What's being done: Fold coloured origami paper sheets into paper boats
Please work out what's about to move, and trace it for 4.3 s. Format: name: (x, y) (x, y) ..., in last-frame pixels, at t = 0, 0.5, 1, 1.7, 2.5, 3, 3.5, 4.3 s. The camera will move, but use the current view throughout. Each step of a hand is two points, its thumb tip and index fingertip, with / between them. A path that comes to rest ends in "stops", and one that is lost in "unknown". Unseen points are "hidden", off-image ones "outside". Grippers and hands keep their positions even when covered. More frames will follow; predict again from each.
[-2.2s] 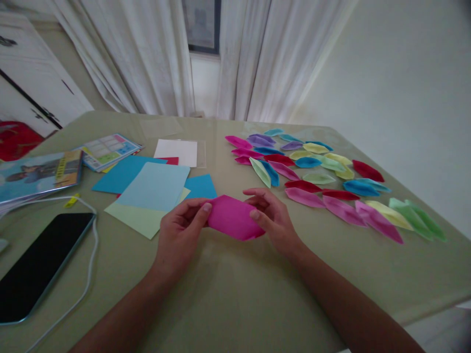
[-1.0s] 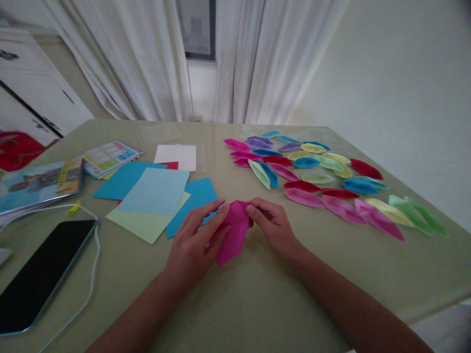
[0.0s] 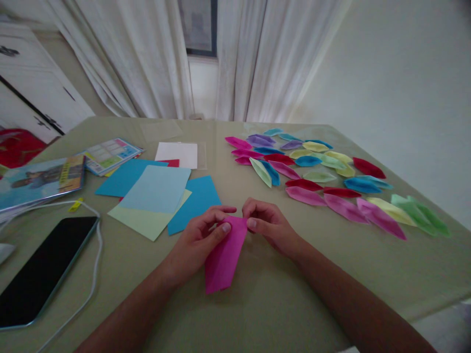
magenta folded origami paper: (225, 254) (227, 265) (236, 278) (239, 253) (231, 256) (233, 256) (236, 230) (230, 209)
left hand: (232, 222)/(233, 230) (230, 221)/(231, 223) (238, 239)/(237, 225) (238, 238)/(236, 234) (233, 229)/(231, 216) (228, 219)/(229, 222) (237, 226)/(231, 211) (222, 220)/(223, 221)
right hand: (245, 223)/(247, 223) (243, 219)/(249, 225) (238, 227)/(242, 229) (242, 212)/(240, 219) (240, 226)/(241, 229) (239, 227)/(238, 228) (246, 207)/(248, 215) (252, 197)/(255, 205)

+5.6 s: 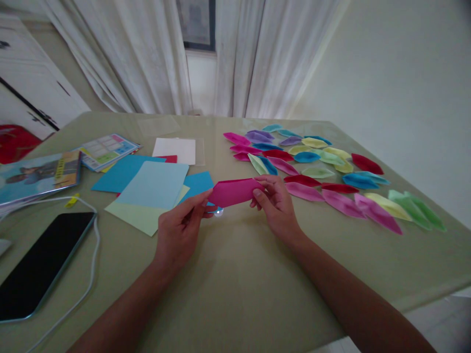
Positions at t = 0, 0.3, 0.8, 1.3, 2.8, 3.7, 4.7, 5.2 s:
magenta folded origami paper: (235, 192) (236, 190) (231, 194) (230, 194) (230, 201) (229, 201) (225, 198) (225, 200)
left hand: (208, 202)/(212, 192) (216, 206)/(217, 196) (216, 210)/(215, 201) (208, 206)/(214, 200) (211, 211)/(216, 210) (215, 209)/(215, 201) (216, 213)/(215, 203) (213, 210)/(213, 212)
right hand: (253, 190)/(255, 181) (255, 189)/(254, 179) (253, 191)/(248, 195) (252, 195)/(247, 195) (249, 197)/(246, 200) (246, 199)/(247, 204) (240, 209)/(241, 206) (242, 208)/(240, 207)

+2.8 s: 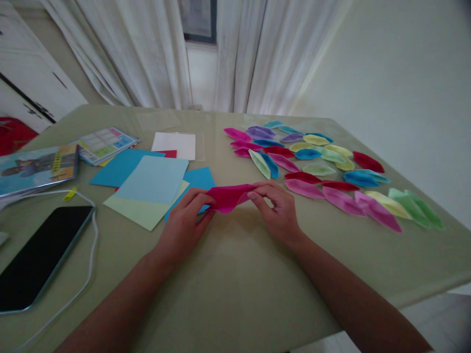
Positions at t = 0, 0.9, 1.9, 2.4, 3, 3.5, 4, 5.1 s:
left hand: (210, 207)/(216, 205) (215, 204)/(215, 196) (215, 209)/(214, 198) (213, 205)/(212, 207) (214, 208)/(216, 209) (210, 202)/(211, 212) (211, 202)/(212, 206) (205, 194)/(208, 189)
right hand: (249, 193)/(247, 196) (246, 195)/(247, 200) (240, 204)/(241, 202) (242, 203)/(240, 203) (244, 201)/(240, 204) (242, 204)/(241, 193) (242, 202)/(239, 197) (249, 196)/(240, 198)

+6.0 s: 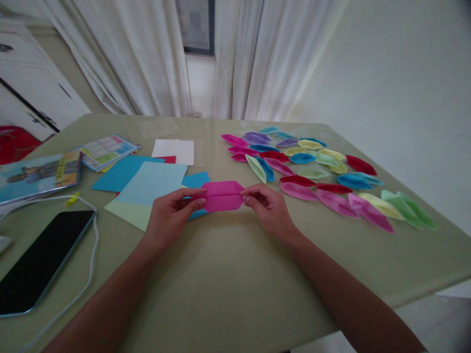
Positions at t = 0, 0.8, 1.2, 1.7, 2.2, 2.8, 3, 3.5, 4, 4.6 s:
magenta folded origami paper: (222, 196) (226, 201) (227, 206) (255, 233) (232, 198) (227, 194) (227, 197) (225, 196) stops
left hand: (207, 200)/(205, 191) (223, 210)/(217, 200) (234, 219)/(230, 218) (227, 219)/(227, 197) (214, 206)/(214, 202) (212, 200)/(213, 196) (213, 208)/(214, 208) (208, 204)/(216, 194) (209, 202)/(215, 197) (211, 206)/(218, 200)
right hand: (243, 198)/(241, 194) (240, 198)/(246, 187) (242, 194)/(244, 204) (237, 201)/(231, 196) (251, 183)/(241, 191) (246, 194)/(251, 191) (244, 196)/(252, 190) (242, 198)/(241, 191) (241, 198)/(234, 196) (239, 202)/(230, 198)

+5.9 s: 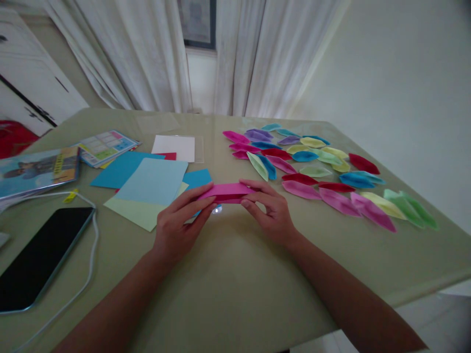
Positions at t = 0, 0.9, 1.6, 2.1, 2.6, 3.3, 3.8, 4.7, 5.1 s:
magenta folded origami paper: (228, 193) (226, 211) (229, 199) (225, 199) (224, 200) (231, 204) (235, 202) (232, 200) (230, 203)
left hand: (213, 206)/(219, 197) (218, 212)/(227, 201) (213, 210)/(219, 203) (217, 206)/(215, 193) (220, 208)/(214, 192) (213, 199)/(210, 220) (219, 204)/(221, 206) stops
right hand: (243, 201)/(239, 201) (242, 199)/(242, 203) (241, 200)/(245, 197) (240, 205)/(241, 199) (236, 213)/(238, 198) (239, 205)/(241, 198) (241, 203)/(244, 194) (237, 206)/(238, 187) (240, 207)/(232, 198)

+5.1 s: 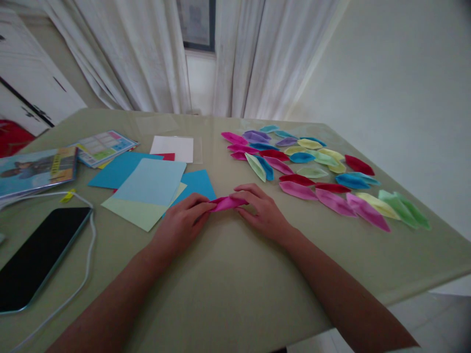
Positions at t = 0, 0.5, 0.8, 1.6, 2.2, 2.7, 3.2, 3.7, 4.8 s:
left hand: (210, 210)/(218, 206) (210, 211)/(217, 210) (213, 209)/(219, 206) (212, 210)/(216, 209) (208, 207)/(214, 208) (212, 210)/(215, 212) (209, 210)/(213, 210) (211, 208)/(210, 213) (214, 207)/(215, 209)
right hand: (237, 207)/(229, 198) (236, 207)/(232, 204) (235, 207)/(232, 203) (237, 204)/(233, 205) (237, 203)/(234, 204) (231, 212)/(230, 211) (234, 208)/(230, 209) (235, 205)/(234, 209) (241, 194)/(241, 199)

